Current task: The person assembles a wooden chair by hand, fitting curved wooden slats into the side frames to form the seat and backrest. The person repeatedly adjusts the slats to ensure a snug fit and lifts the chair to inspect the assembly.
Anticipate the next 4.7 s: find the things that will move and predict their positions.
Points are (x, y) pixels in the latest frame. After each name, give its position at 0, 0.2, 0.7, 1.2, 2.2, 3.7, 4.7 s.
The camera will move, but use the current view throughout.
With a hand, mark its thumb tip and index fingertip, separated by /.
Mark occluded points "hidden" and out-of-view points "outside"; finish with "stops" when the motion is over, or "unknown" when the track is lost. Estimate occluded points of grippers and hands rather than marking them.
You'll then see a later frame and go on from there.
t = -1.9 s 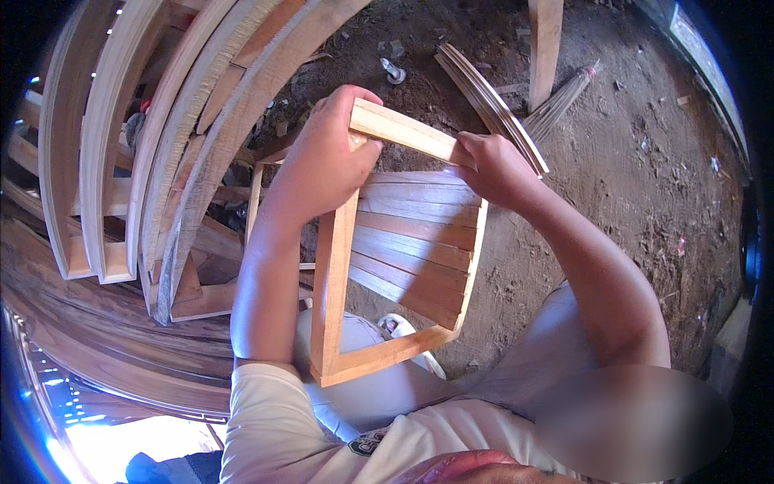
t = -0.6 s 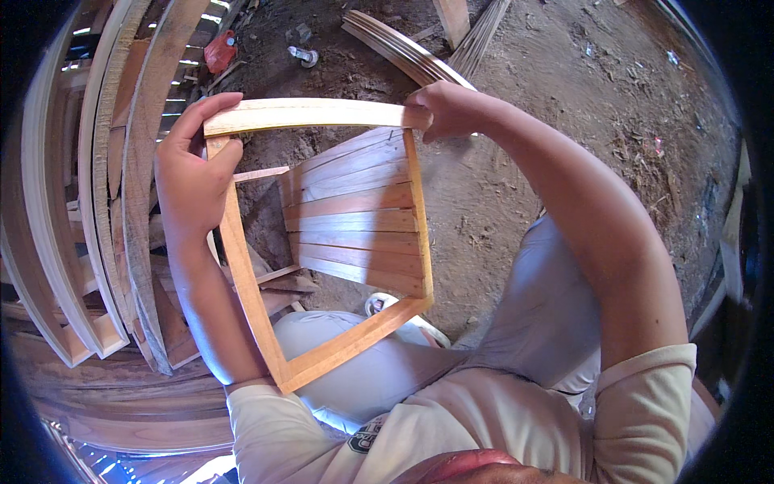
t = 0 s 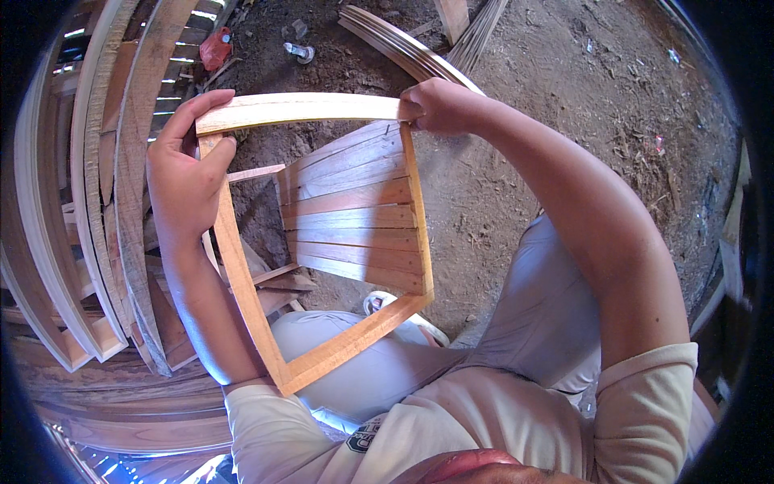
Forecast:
wooden chair frame with slatted panel: (342, 214) (342, 213) (335, 214) (336, 213) (334, 208) (305, 152) (305, 152)
bundle of thin wooden slats: (405, 47) (405, 47) (405, 47) (405, 47) (405, 47) (441, 85) (416, 45)
left hand: (226, 141)/(229, 95) (228, 140)/(231, 94) (228, 139)/(234, 93) (227, 139)/(234, 91) (350, 94)/(326, 47) (334, 199)/(327, 188) (338, 224)/(335, 213)
right hand: (418, 127)/(407, 108) (414, 128)/(409, 112) (413, 125)/(412, 112) (414, 125)/(417, 112) (422, 63)/(435, 35) (450, 105)/(452, 58) (458, 84)/(466, 74)

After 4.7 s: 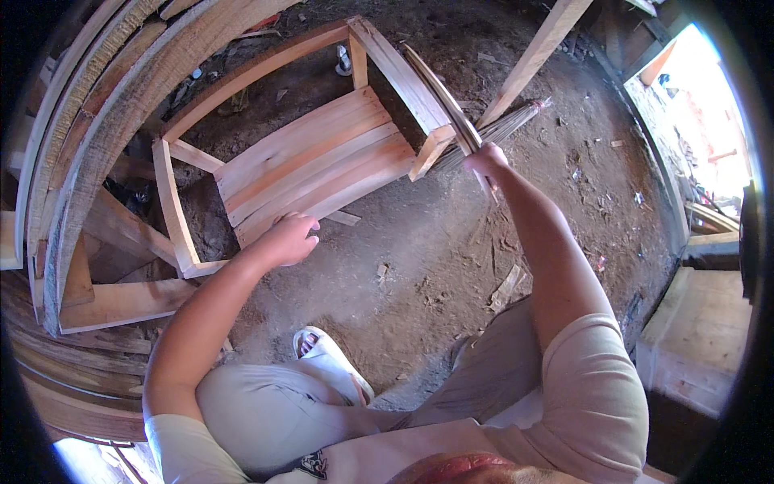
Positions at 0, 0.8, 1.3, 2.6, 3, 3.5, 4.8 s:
bundle of thin wooden slats: (451, 115) (433, 133) (296, 176) (316, 181) (313, 184) (306, 189) (324, 177)
left hand: (315, 241)/(313, 229) (325, 248)/(321, 237) (295, 227)/(288, 210) (324, 239)/(314, 210) (321, 245)/(312, 208) (318, 243)/(303, 210) unknown
right hand: (470, 165)/(478, 159) (520, 178)/(517, 154) (403, 143)/(382, 121) (436, 148)/(438, 144) (446, 150)/(441, 141) stops

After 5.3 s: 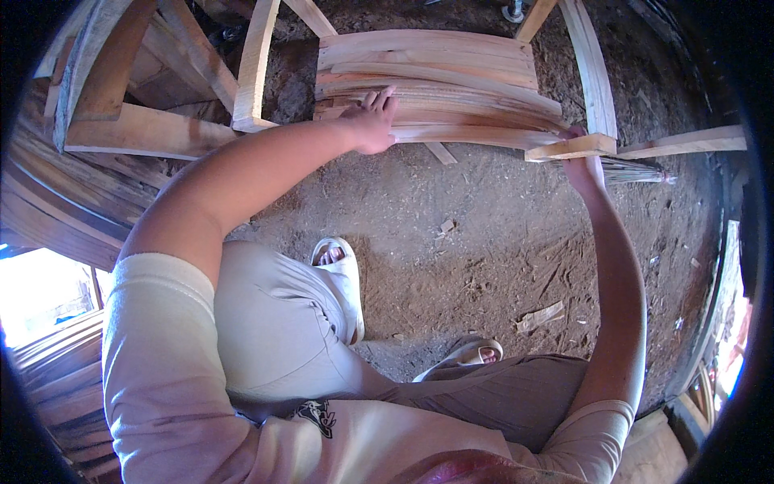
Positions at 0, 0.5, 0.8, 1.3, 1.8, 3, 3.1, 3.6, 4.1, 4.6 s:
bundle of thin wooden slats: (440, 99) (448, 100) (455, 98) (507, 86) hidden hidden hidden hidden hidden hidden
single thin wooden slat: hidden hidden (451, 120) (525, 138) (637, 228) hidden hidden hidden hidden hidden
left hand: (394, 138)/(391, 101) (398, 128)/(398, 87) (406, 115)/(403, 76) (420, 134)/(428, 95) (423, 129)/(435, 95) unknown
right hand: (564, 146)/(566, 136) (564, 148)/(567, 138) (559, 147)/(563, 138) (627, 183)/(624, 170) (683, 332)/(688, 320) unknown

